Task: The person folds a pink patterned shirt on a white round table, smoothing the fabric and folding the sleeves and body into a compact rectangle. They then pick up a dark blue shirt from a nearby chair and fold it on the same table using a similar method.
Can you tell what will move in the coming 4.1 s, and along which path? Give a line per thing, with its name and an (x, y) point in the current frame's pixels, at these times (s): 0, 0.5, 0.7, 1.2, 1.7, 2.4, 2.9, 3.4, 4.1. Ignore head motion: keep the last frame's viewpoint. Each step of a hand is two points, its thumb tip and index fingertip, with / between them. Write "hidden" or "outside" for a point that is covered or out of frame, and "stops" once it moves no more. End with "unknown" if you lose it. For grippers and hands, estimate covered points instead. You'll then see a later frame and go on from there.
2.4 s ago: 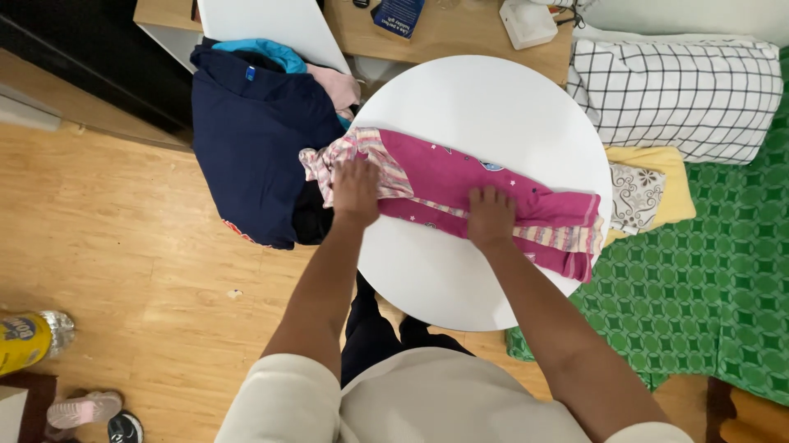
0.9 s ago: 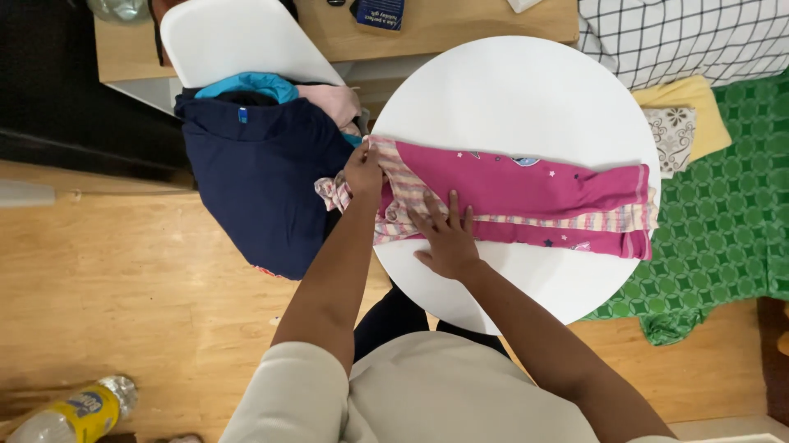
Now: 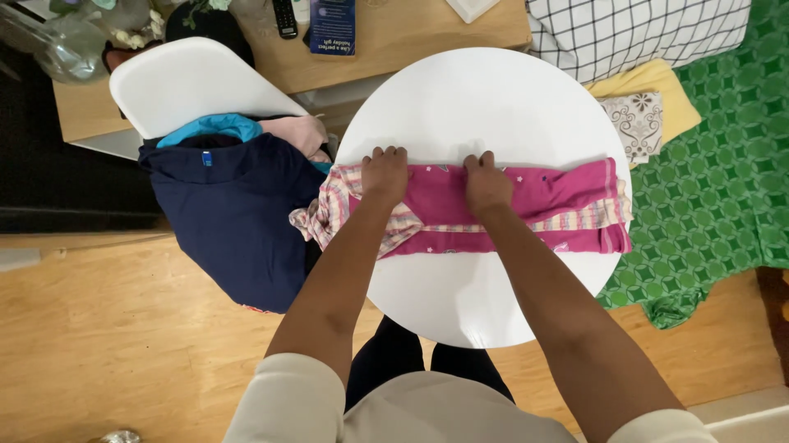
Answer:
pink shirt with striped sleeves: (454, 204) (460, 173) (464, 172) (473, 173) (483, 177) (489, 170) stops
left hand: (406, 172)/(399, 159) (405, 133)/(404, 119) (450, 157)/(440, 124) (513, 187)/(522, 158) (561, 204)/(576, 186) (581, 206)/(582, 201) (599, 205)/(601, 186) (578, 186)/(582, 154) (568, 221)/(571, 167)
right hand: (476, 178)/(472, 166) (482, 138)/(481, 130) (470, 154)/(474, 127) (517, 177)/(534, 148) (589, 191)/(597, 180) (603, 179)/(612, 154) (624, 157)/(624, 135) (575, 190)/(598, 154) (574, 212)/(591, 168)

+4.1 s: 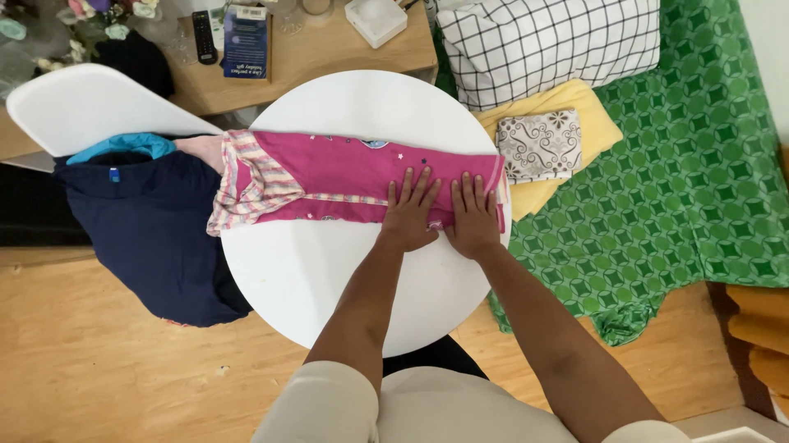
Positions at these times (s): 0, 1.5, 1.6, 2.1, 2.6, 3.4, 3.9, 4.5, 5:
pink shirt with striped sleeves: (357, 180) (355, 201) (353, 201) (345, 207) (333, 209) (339, 199) (355, 194) (371, 184) (373, 188)
left hand: (436, 232)/(436, 180) (353, 238)/(336, 203) (342, 239)/(327, 205) (274, 242)/(276, 218) (237, 246)/(241, 231) (244, 149)/(233, 131) (337, 204)/(345, 171) (350, 208)/(358, 197) (345, 200)/(345, 194)
right hand: (445, 224)/(456, 181) (357, 245)/(354, 208) (345, 244)/(343, 208) (288, 245)/(283, 210) (266, 245)/(260, 220) (279, 221)/(292, 190) (373, 185)/(363, 175) (404, 172)/(392, 159) (495, 174)/(484, 159)

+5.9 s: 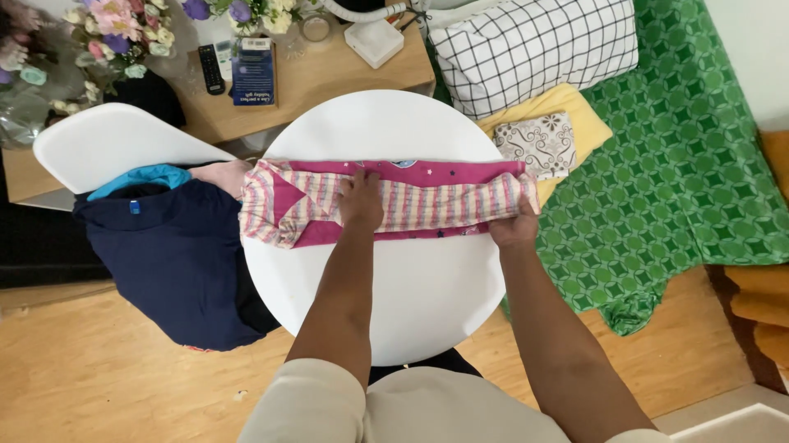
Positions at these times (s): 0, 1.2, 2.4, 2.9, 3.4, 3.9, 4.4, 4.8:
pink shirt with striped sleeves: (392, 202) (391, 200) (377, 212) (364, 226) (342, 233) (354, 226) (361, 231) (354, 230)
left hand: (373, 201)/(372, 174) (346, 186)/(332, 171) (355, 223)/(333, 192) (308, 261)/(283, 229) (266, 267)/(237, 237) (242, 236)/(227, 245) (234, 214)/(235, 210) (218, 218)/(231, 212)
right hand: (523, 195)/(512, 182) (536, 200)/(526, 189) (412, 234)/(433, 202) (313, 271)/(316, 232) (270, 284)/(268, 245) (271, 277)/(258, 242) (267, 269)/(254, 238) (236, 254)/(231, 211)

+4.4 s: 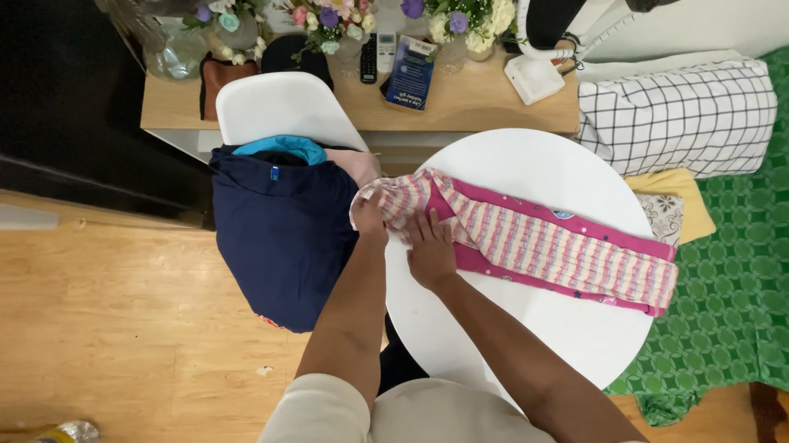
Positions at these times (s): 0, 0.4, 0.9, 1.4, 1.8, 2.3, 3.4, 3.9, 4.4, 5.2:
pink shirt with striped sleeves: (513, 241) (511, 238) (503, 233) (498, 232) (501, 234) (531, 239) (542, 237) (541, 235) (547, 233) (540, 231)
left hand: (378, 188)/(377, 184) (364, 187)/(375, 185) (343, 173)/(358, 168) (315, 164)/(332, 151) (346, 145)/(367, 135) (501, 227)/(479, 210) (515, 199)/(519, 210) (512, 207)/(507, 209) (519, 212)/(511, 202) (490, 224)/(490, 193)
right hand: (411, 252)/(408, 218) (391, 229)/(404, 186) (400, 224)/(392, 191) (393, 243)/(388, 209) (390, 241)/(392, 205) (504, 207)/(486, 199) (532, 214)/(515, 211) (528, 222)/(521, 220) (522, 219)/(515, 217) (514, 229)/(521, 213)

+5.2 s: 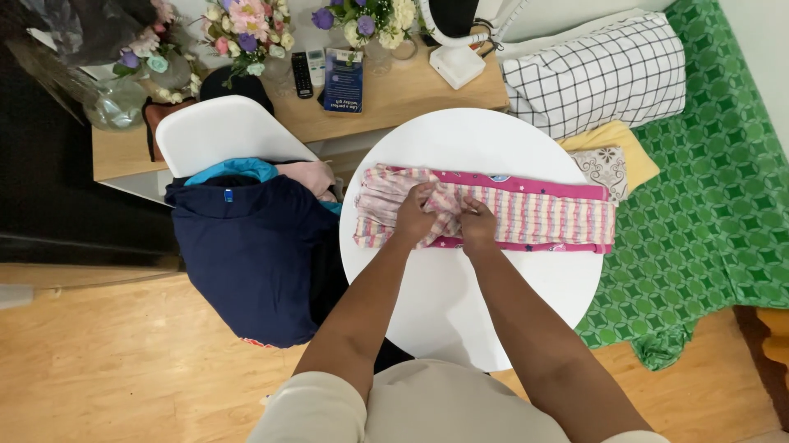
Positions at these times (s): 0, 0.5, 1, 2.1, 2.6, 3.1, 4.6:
pink shirt with striped sleeves: (483, 212) (486, 214) (484, 213) (499, 214) (511, 213) (516, 214) (544, 215)
left hand: (436, 214)/(430, 185) (405, 211)/(395, 189) (387, 213)/(360, 206) (421, 192)/(428, 174) (511, 221)/(505, 186) (513, 201)/(509, 179) (528, 174)/(516, 159)
right hand: (459, 215)/(464, 198) (455, 213)/(468, 194) (409, 267)/(430, 205) (439, 213)/(436, 181) (503, 203)/(487, 200) (526, 208)/(517, 207) (542, 225)/(556, 189)

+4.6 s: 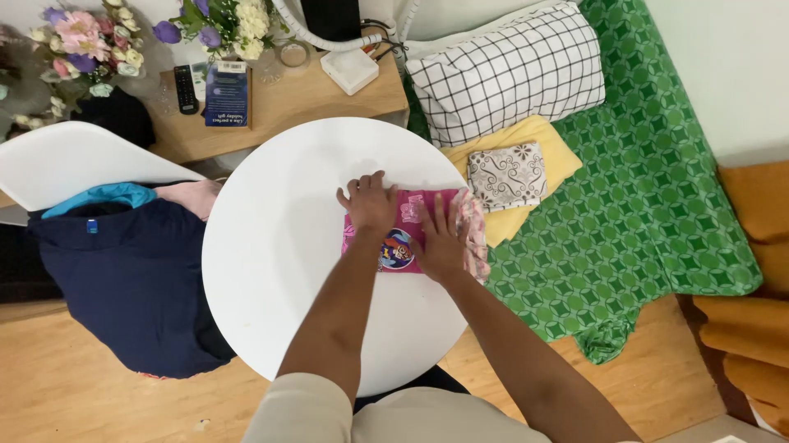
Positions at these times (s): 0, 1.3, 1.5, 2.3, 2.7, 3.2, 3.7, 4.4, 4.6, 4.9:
pink shirt with striped sleeves: (414, 230) (409, 233) (410, 233) (411, 228) (383, 200) (357, 180) (354, 178) (366, 167) (362, 165) (353, 173)
left hand: (395, 188)/(383, 172) (421, 241)/(402, 204) (421, 243)/(401, 205) (395, 276)/(400, 228) (352, 232)/(360, 192) (323, 216)/(325, 166) (326, 215)/(315, 163) (332, 198)/(329, 171) (326, 208)/(323, 182) (307, 250)/(299, 218)
right hand: (412, 241)/(423, 203) (421, 239)/(437, 204) (421, 240)/(437, 205) (420, 269)/(421, 231) (391, 239)/(388, 199) (352, 212)/(356, 169) (348, 214)/(351, 166) (339, 207)/(340, 174) (331, 223)/(334, 183) (318, 261)/(314, 220)

